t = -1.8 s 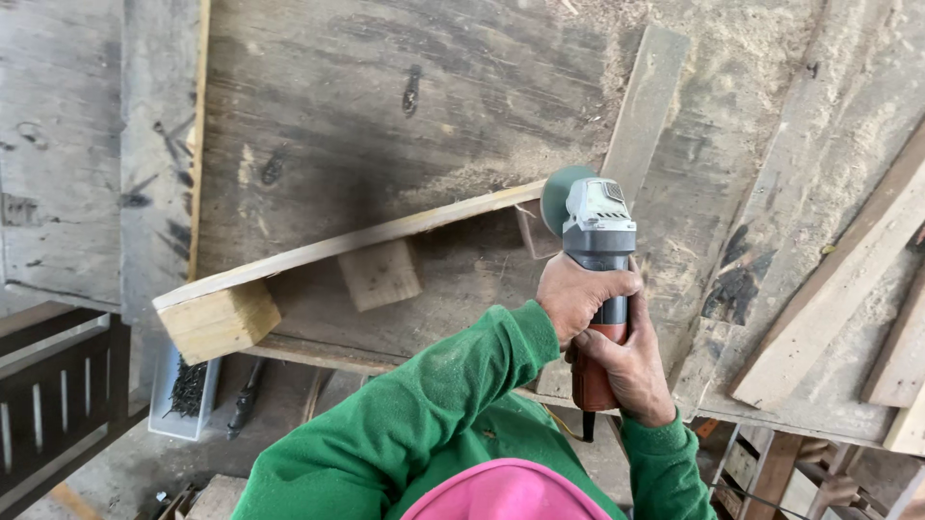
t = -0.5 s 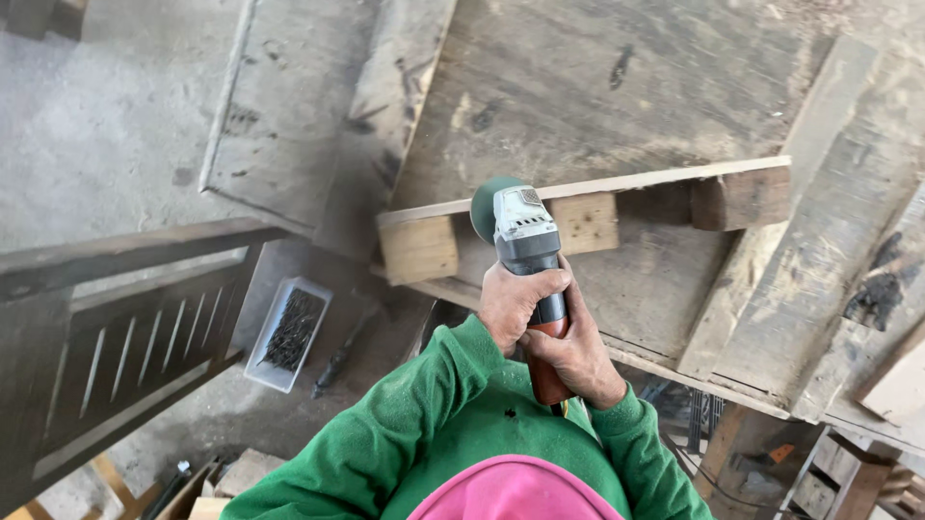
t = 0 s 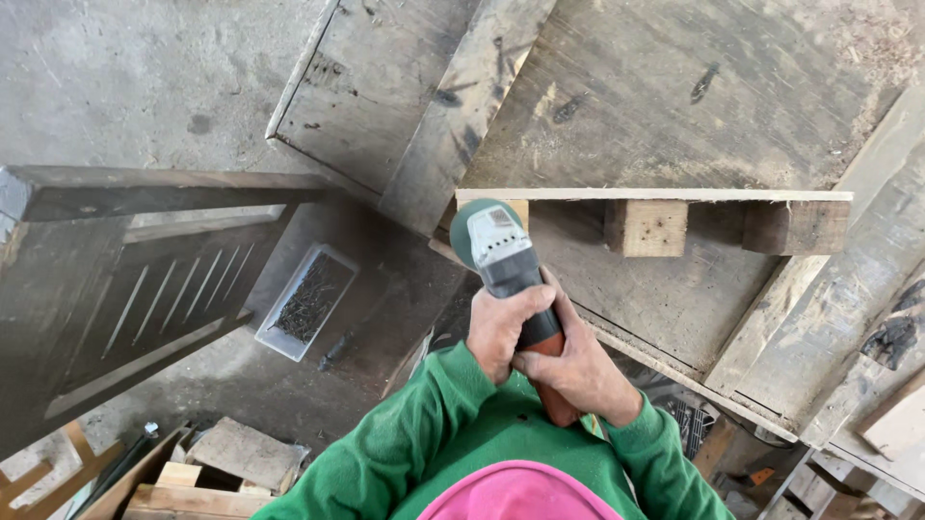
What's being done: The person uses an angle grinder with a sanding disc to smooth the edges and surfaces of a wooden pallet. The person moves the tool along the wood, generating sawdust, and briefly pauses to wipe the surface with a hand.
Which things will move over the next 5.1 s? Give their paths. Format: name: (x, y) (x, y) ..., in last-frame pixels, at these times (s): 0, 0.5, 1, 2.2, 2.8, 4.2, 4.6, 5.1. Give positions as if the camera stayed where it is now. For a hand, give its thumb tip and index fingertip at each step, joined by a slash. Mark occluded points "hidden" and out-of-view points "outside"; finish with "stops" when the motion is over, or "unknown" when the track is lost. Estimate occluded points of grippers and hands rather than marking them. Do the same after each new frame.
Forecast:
angle grinder with green sanding disc: (517, 289) (503, 284) (512, 299) (528, 307) (539, 273) (528, 274) (534, 280) (518, 315)
left hand: (545, 295)/(546, 283) (529, 290)/(535, 280) (536, 289)/(538, 276) (554, 296)/(554, 281) (569, 299)/(571, 286) (558, 294)/(560, 280) (562, 301)/(564, 288) (546, 317)/(547, 300)
right hand: (520, 361)/(541, 271) (507, 361)/(531, 268) (515, 364)/(532, 266) (532, 373)/(552, 280) (536, 359)/(565, 272) (528, 358)/(555, 268) (534, 364)/(562, 275) (524, 385)/(546, 292)

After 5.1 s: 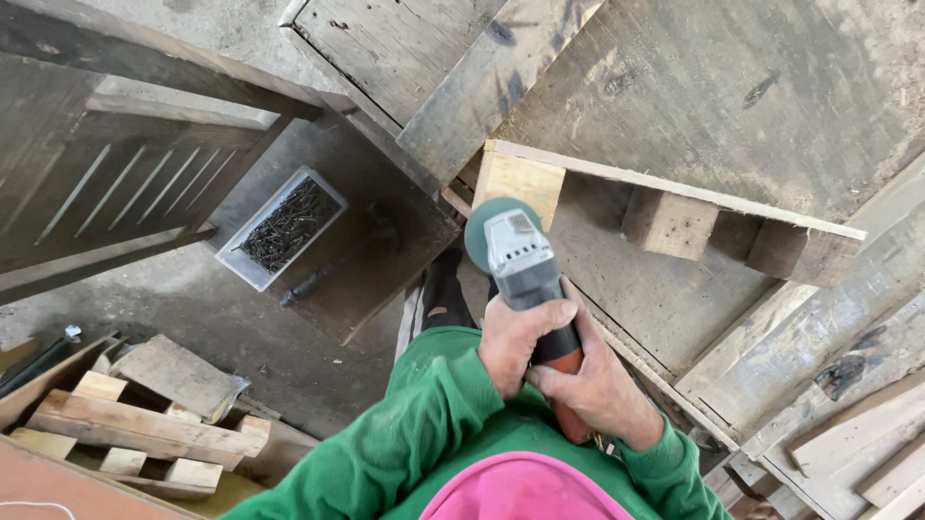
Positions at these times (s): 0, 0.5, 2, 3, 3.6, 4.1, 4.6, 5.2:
angle grinder with green sanding disc: (532, 293) (523, 290) (552, 306) (559, 299) (566, 269) (566, 282) (558, 289) (543, 279)
left hand: (566, 298)/(564, 280) (555, 303)/(554, 287) (584, 334)/(579, 310) (593, 323)/(587, 303) (596, 308)/(593, 291) (598, 301)/(594, 287) (596, 287)/(594, 273) (573, 306)/(572, 291)
right hand: (532, 367)/(560, 271) (522, 368)/(547, 274) (538, 378)/(579, 301) (542, 373)/(584, 296) (547, 352)/(587, 279) (549, 355)/(589, 280) (542, 352)/(584, 273) (531, 362)/(570, 284)

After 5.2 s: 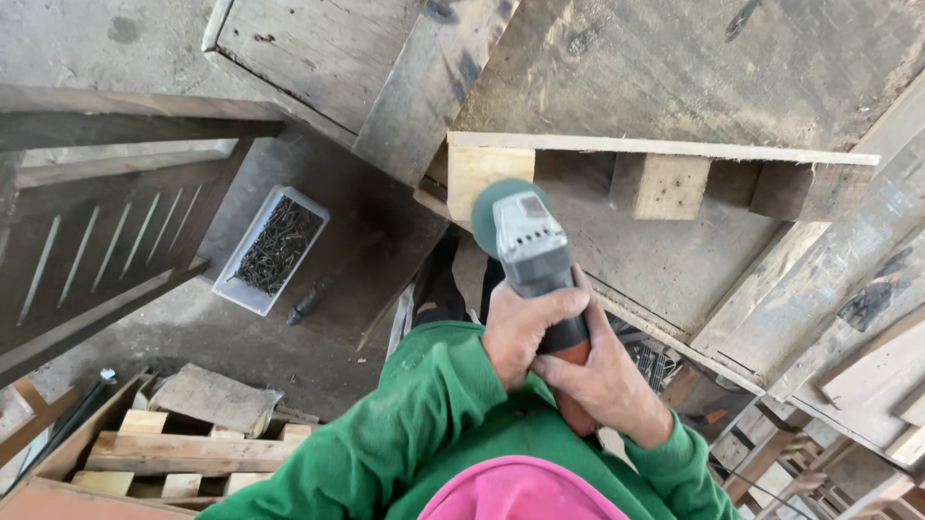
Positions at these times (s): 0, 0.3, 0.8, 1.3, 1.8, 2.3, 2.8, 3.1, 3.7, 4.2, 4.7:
angle grinder with green sanding disc: (541, 282) (541, 282) (544, 268) (533, 304) (521, 263) (518, 237) (523, 267) (540, 244) (528, 253) (515, 275) (543, 290)
left hand: (576, 310)/(573, 291) (577, 304)/(576, 286) (579, 291)/(578, 277) (567, 301)/(565, 278) (559, 292)/(559, 275) (554, 265)/(554, 250) (559, 254)/(557, 236) (578, 267)/(575, 253) (564, 267)/(559, 248) (550, 284)/(547, 267) (581, 308)/(572, 288)
right hand: (540, 373)/(572, 278) (538, 367)/(572, 270) (541, 357)/(569, 264) (532, 367)/(556, 268) (528, 359)/(554, 257) (522, 335)/(550, 232) (522, 334)/(546, 226) (542, 331)/(570, 235) (530, 342)/(556, 241) (522, 359)/(543, 253) (549, 369)/(574, 273)

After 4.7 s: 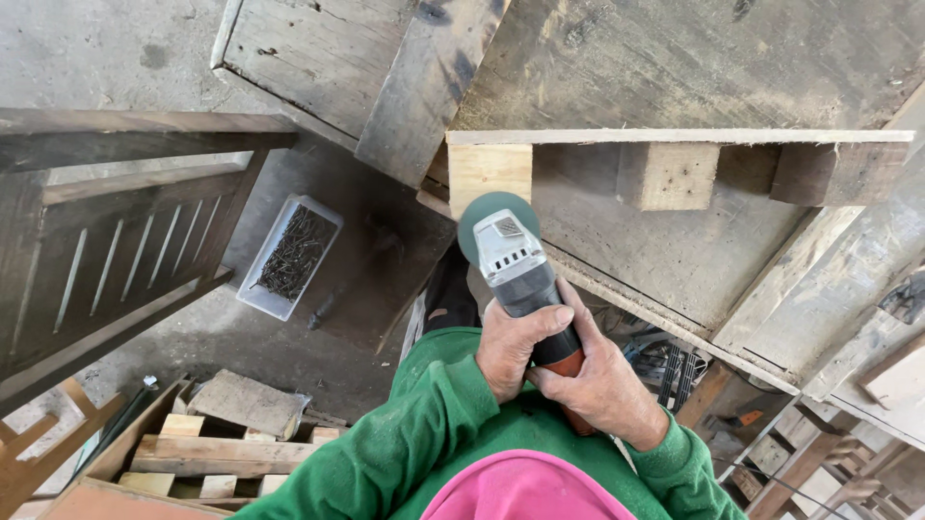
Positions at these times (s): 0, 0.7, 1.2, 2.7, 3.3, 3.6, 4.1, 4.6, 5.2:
angle grinder with green sanding disc: (528, 293) (547, 275) (662, 310) (773, 242) (710, 243) (706, 268) (689, 294) (691, 295) (738, 286)
left hand: (563, 311)/(558, 291) (587, 293)/(580, 273) (705, 335)/(697, 315) (826, 256)/(799, 238) (754, 257)/(730, 242) (757, 279)/(733, 262) (736, 312)/(721, 297) (739, 317)/(728, 303) (784, 312)/(768, 294)
right hand: (536, 374)/(561, 275) (545, 359)/(579, 263) (641, 385)/(684, 307) (770, 323)/(784, 234) (720, 327)/(726, 234) (710, 347)/(723, 253) (685, 371)/(704, 285) (684, 371)/(715, 289) (720, 361)/(753, 285)

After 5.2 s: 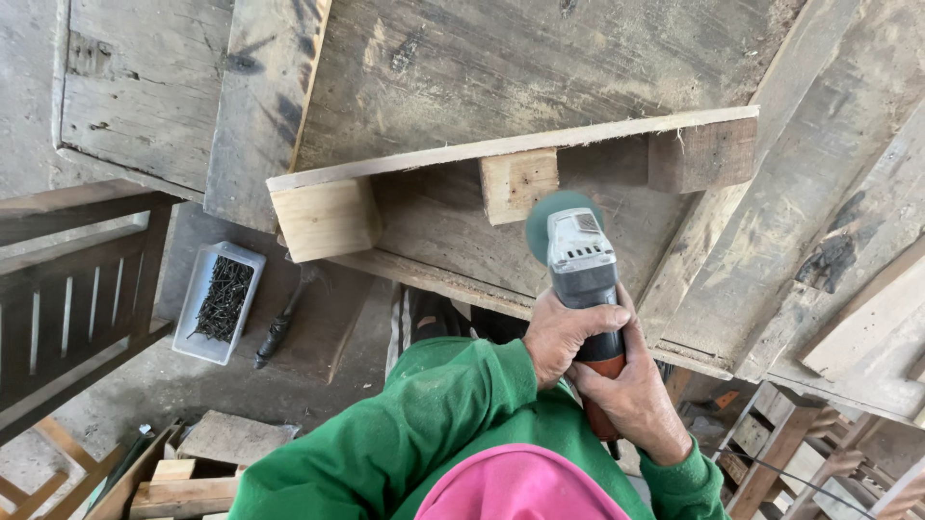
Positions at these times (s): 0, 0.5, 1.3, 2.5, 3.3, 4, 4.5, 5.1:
angle grinder with green sanding disc: (585, 290) (544, 296) (513, 265) (546, 303) (584, 253) (590, 265) (554, 253) (571, 238)
left hand: (618, 314)/(614, 295) (579, 313)/(577, 295) (546, 297)/(545, 281) (578, 314)/(579, 298) (620, 276)/(617, 264) (629, 269)/(623, 257) (590, 273)/(587, 260) (608, 255)/(604, 243)
right hand: (570, 368)/(613, 285) (539, 373)/(573, 282) (509, 355)/(547, 267) (535, 372)/(573, 285) (582, 336)/(610, 248) (599, 346)/(620, 250) (556, 336)/(585, 246) (569, 318)/(600, 229)

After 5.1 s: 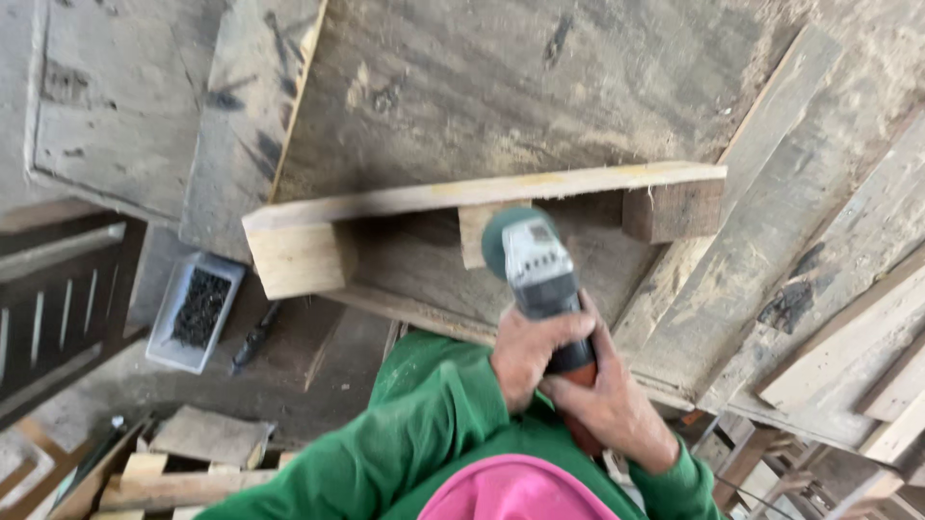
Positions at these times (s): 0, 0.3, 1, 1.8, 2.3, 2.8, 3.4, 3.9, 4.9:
angle grinder with green sanding disc: (549, 302) (555, 308) (550, 359) (583, 326) (574, 337) (583, 359) (539, 340) (594, 331) (707, 282)
left hand: (583, 327)/(581, 310) (591, 315)/(589, 300) (584, 375)/(575, 350) (619, 351)/(607, 327) (613, 355)/(601, 331) (619, 372)/(614, 353) (577, 340)/(571, 319) (630, 346)/(621, 327) (755, 300)/(742, 285)
right hand: (543, 381)/(578, 290) (555, 382)/(584, 287) (560, 439)/(574, 336) (587, 405)/(608, 312) (579, 409)/(599, 317) (590, 433)/(603, 334) (548, 410)/(568, 311) (591, 408)/(619, 316) (698, 351)/(723, 279)

